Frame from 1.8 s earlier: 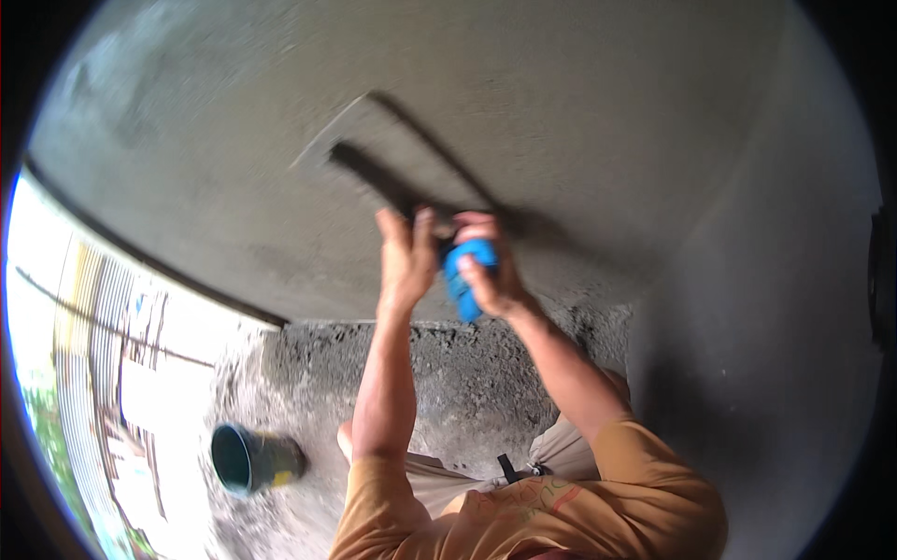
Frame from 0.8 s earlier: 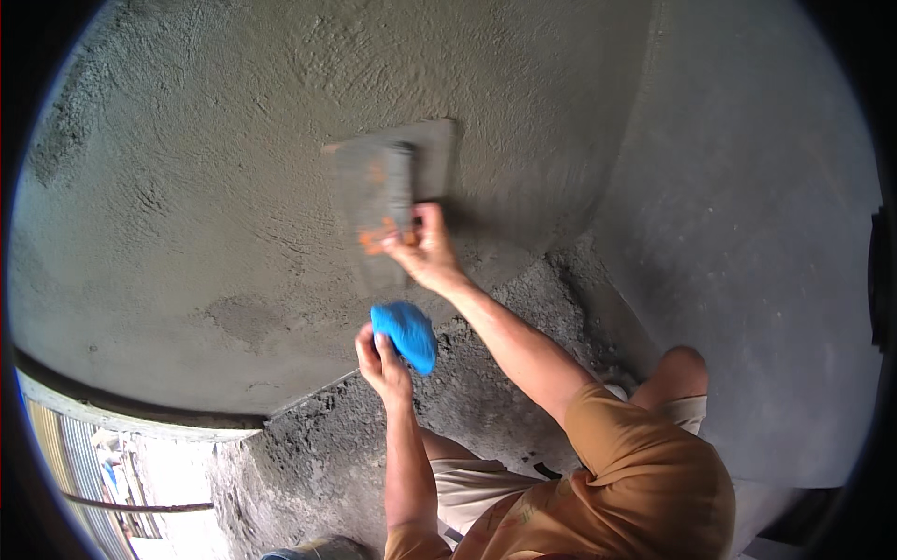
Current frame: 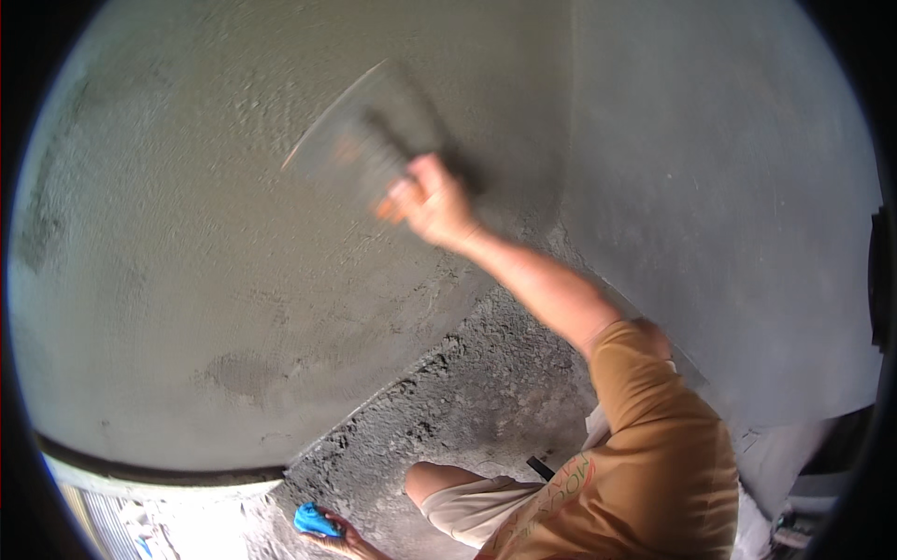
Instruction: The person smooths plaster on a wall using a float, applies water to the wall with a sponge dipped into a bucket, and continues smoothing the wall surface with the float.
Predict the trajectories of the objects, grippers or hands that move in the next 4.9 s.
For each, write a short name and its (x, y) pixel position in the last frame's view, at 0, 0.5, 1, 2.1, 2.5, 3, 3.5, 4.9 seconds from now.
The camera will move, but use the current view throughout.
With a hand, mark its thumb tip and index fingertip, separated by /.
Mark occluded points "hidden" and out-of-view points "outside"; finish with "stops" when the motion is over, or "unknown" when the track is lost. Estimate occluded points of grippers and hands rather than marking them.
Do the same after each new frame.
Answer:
rectangular plastering float: (373, 147) (286, 131) (427, 24) (375, 53) outside (264, 69) (464, 107) outside
blue sponge: (315, 521) (326, 497) (320, 509) (323, 502) (340, 511) (350, 517) (375, 535) (345, 410)
left hand: (303, 528)/(307, 509) (315, 502)/(317, 494) (310, 509)/(312, 507) (317, 500)/(320, 492) (336, 515)/(336, 509) (339, 518)/(342, 517) (368, 544)/(364, 540) (336, 407)/(327, 409)
right hand: (400, 176)/(406, 167) (293, 166)/(302, 134) (428, 13)/(428, 14) (404, 63)/(400, 47) outside (255, 44)/(276, 27) (467, 100)/(471, 100) outside

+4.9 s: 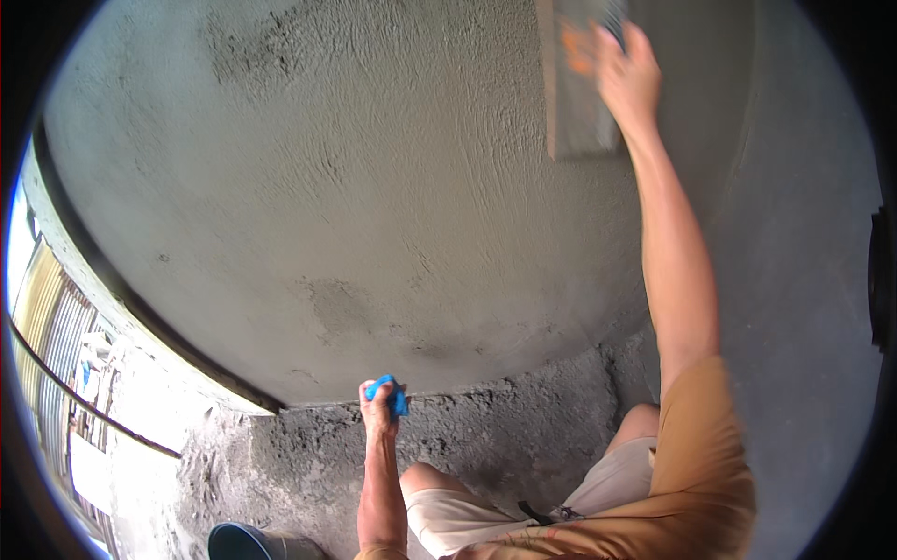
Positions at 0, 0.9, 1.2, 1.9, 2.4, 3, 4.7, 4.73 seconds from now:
rectangular plastering float: (589, 63) (242, 98) (428, 187) (385, 138) (339, 142) (315, 125) (687, 181) (693, 161)
blue sponge: (388, 395) (317, 477) (343, 526) (347, 538) outside (354, 546) hidden hidden
left hand: (384, 388)/(372, 386) (319, 465)/(305, 461) (341, 516)/(330, 513) (349, 527)/(338, 525) (373, 553)/(363, 553) (354, 537)/(342, 535) (296, 492)/(282, 485) (289, 489)/(274, 482)
right hand: (594, 42)/(601, 38) (221, 109)/(237, 94) (451, 200)/(455, 176) (384, 138)/(379, 113) (315, 144)/(323, 131) (273, 131)/(295, 134) (693, 189)/(689, 190) (710, 162)/(703, 162)

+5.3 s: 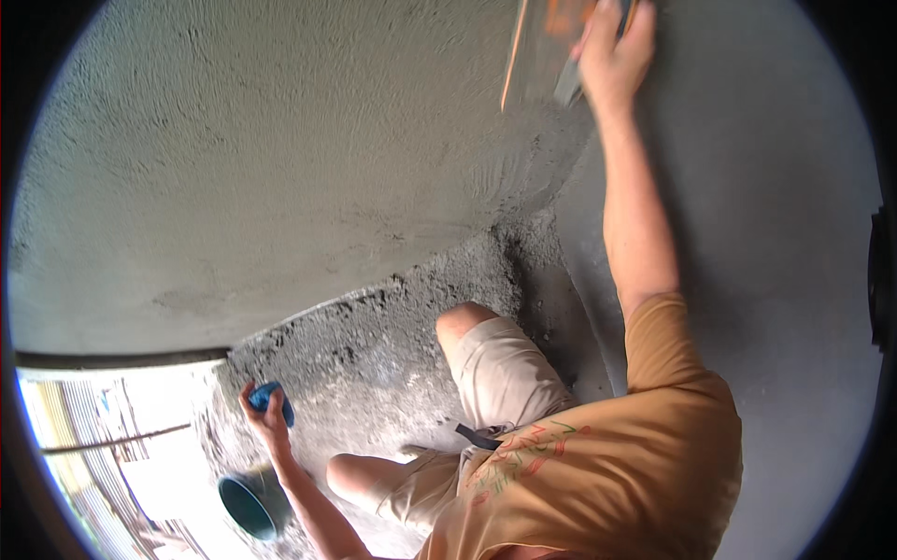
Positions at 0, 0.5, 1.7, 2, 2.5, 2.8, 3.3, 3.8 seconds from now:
rectangular plastering float: (561, 35) (452, 162) (375, 221) (275, 218) (485, 285) (447, 304) (381, 368) (409, 356)
blue sponge: (271, 402) (294, 446) (286, 491) (281, 457) (298, 537) (261, 521) (267, 507) (294, 498)
dark green bucket: (258, 504) (258, 504) (258, 504) (258, 504) (258, 504) (258, 504) (260, 503) (268, 487)
left hand: (275, 392)/(254, 384) (302, 437)/(278, 429) (289, 487)/(267, 483) (280, 450)/(260, 446) (303, 530)/(288, 536) (260, 511)/(249, 517) (265, 487)/(266, 488) (298, 482)/(290, 489)
right hand: outside/(603, 5) (475, 181)/(471, 159) (378, 242)/(357, 231) (278, 237)/(256, 221) (498, 291)/(484, 277) (463, 310)/(443, 303) (394, 385)/(379, 371) (418, 380)/(406, 361)

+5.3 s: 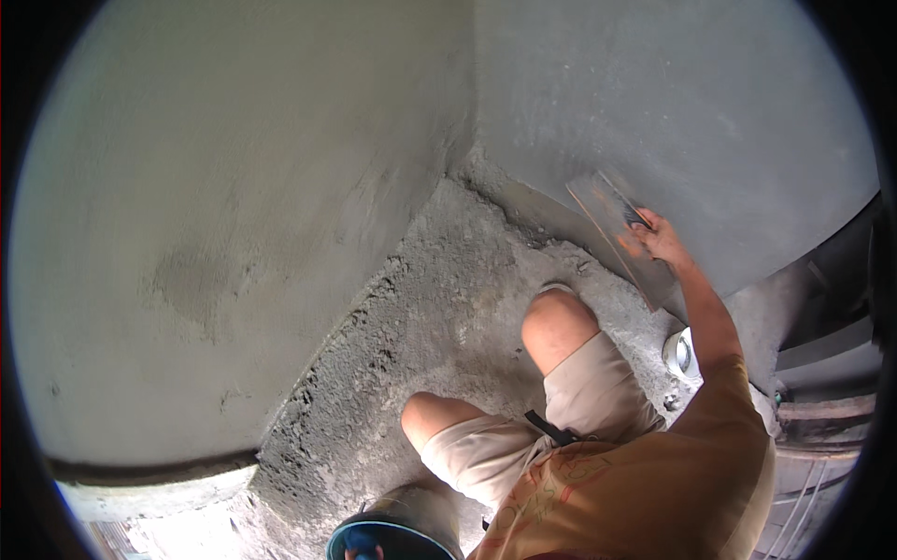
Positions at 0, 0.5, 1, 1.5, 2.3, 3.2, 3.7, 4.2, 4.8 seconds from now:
rectangular plastering float: (624, 238) (587, 226) (574, 217) (538, 195) (455, 33) (424, 70) (370, 209) (457, 103) (280, 59)
blue sponge: (362, 542) (284, 456) (483, 92) (441, 257) (404, 295) (357, 293) (357, 371) (338, 348) (322, 302)
left hand: (361, 532)/(361, 527) (261, 455)/(271, 431) (492, 81)/(468, 78) (442, 244)/(437, 246) (404, 276)/(393, 289) (366, 279)/(353, 289) (362, 350)/(349, 358) (349, 334)/(333, 343) (329, 291)/(315, 299)
right hand: (643, 227)/(640, 217) (596, 217)/(592, 214) (584, 217)/(582, 215) (550, 198)/(549, 198) (464, 21)/(466, 19) (424, 42)/(431, 54) (387, 212)/(387, 214) (450, 114)/(452, 123) (270, 86)/(256, 103)

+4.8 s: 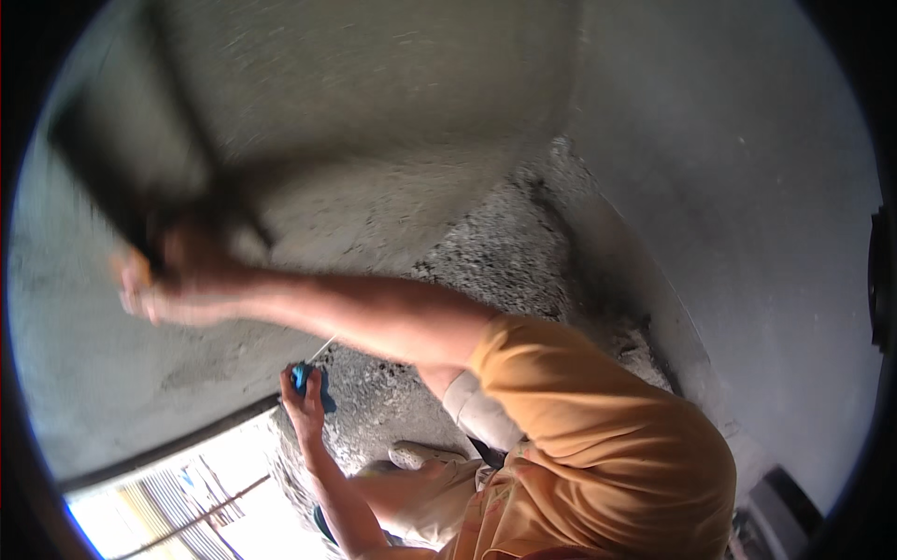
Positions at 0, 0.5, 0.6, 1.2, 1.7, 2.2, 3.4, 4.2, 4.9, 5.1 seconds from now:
rectangular plastering float: (147, 182) (469, 87) (487, 43) (345, 125) (405, 185) (463, 156) (367, 264) (404, 209) (353, 150) (270, 279)
blue sponge: (308, 382) (294, 494) (298, 488) (308, 443) (299, 438) (326, 398) (324, 404) (315, 442) (310, 443) (314, 429)
left hand: (314, 374)/(304, 370) (290, 482)/(281, 480) (290, 483)/(279, 484) (308, 435)/(298, 429) (298, 433)/(287, 428) (337, 396)/(321, 385) (330, 406)/(317, 397) (320, 434)/(309, 427) (316, 439)/(305, 432) (318, 425)/(306, 417)
right hand: (140, 298)/(148, 286) (488, 130)/(490, 132) (475, 55)/(464, 65) (387, 161)/(386, 172) (398, 226)/(398, 236) (458, 193)/(450, 197) (371, 285)/(382, 278) (416, 231)/(429, 222) (373, 192)/(395, 190) (293, 305)/(322, 295)

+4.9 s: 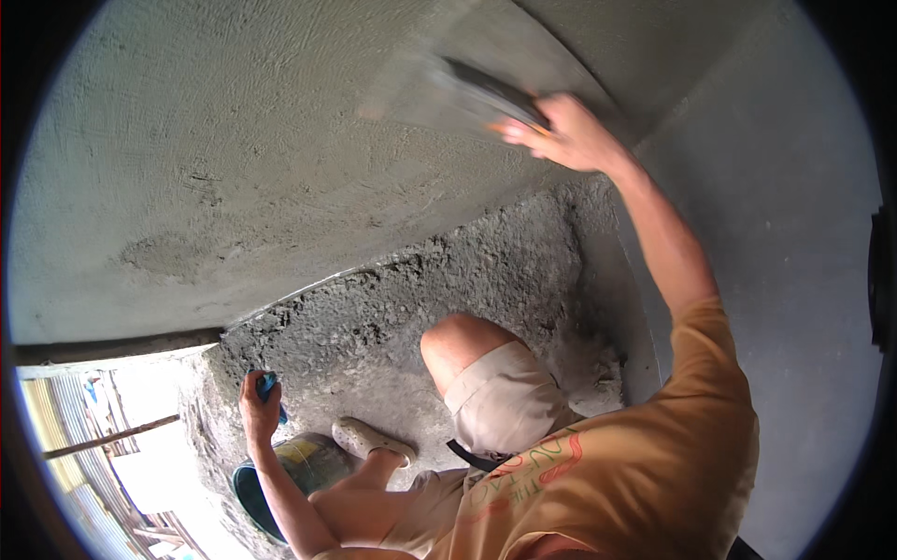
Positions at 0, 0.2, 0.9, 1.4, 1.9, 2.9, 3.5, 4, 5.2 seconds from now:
rectangular plastering float: (491, 91) (322, 179) (421, 185) (391, 161) (388, 107) (420, 212) (390, 159) (542, 168) (476, 206)
blue sponge: (269, 391) (280, 375) (292, 362) (287, 372) (282, 377) (291, 395) (282, 397) (283, 418) (293, 406)
left hand: (278, 387)/(267, 375) (287, 371)/(275, 359) (298, 369)/(286, 355) (292, 372)/(281, 361) (291, 374)/(281, 363) (297, 397)/(289, 385) (290, 393)/(281, 381) (290, 416)/(280, 406) (300, 402)/(290, 392)
right hand: (496, 137)/(506, 146) (336, 218)/(371, 220) (412, 212)/(431, 217) (410, 205)/(422, 209) (382, 172)/(385, 181) (420, 237)/(435, 242) (372, 231)/(364, 222) (523, 192)/(522, 193) (448, 231)/(453, 233)

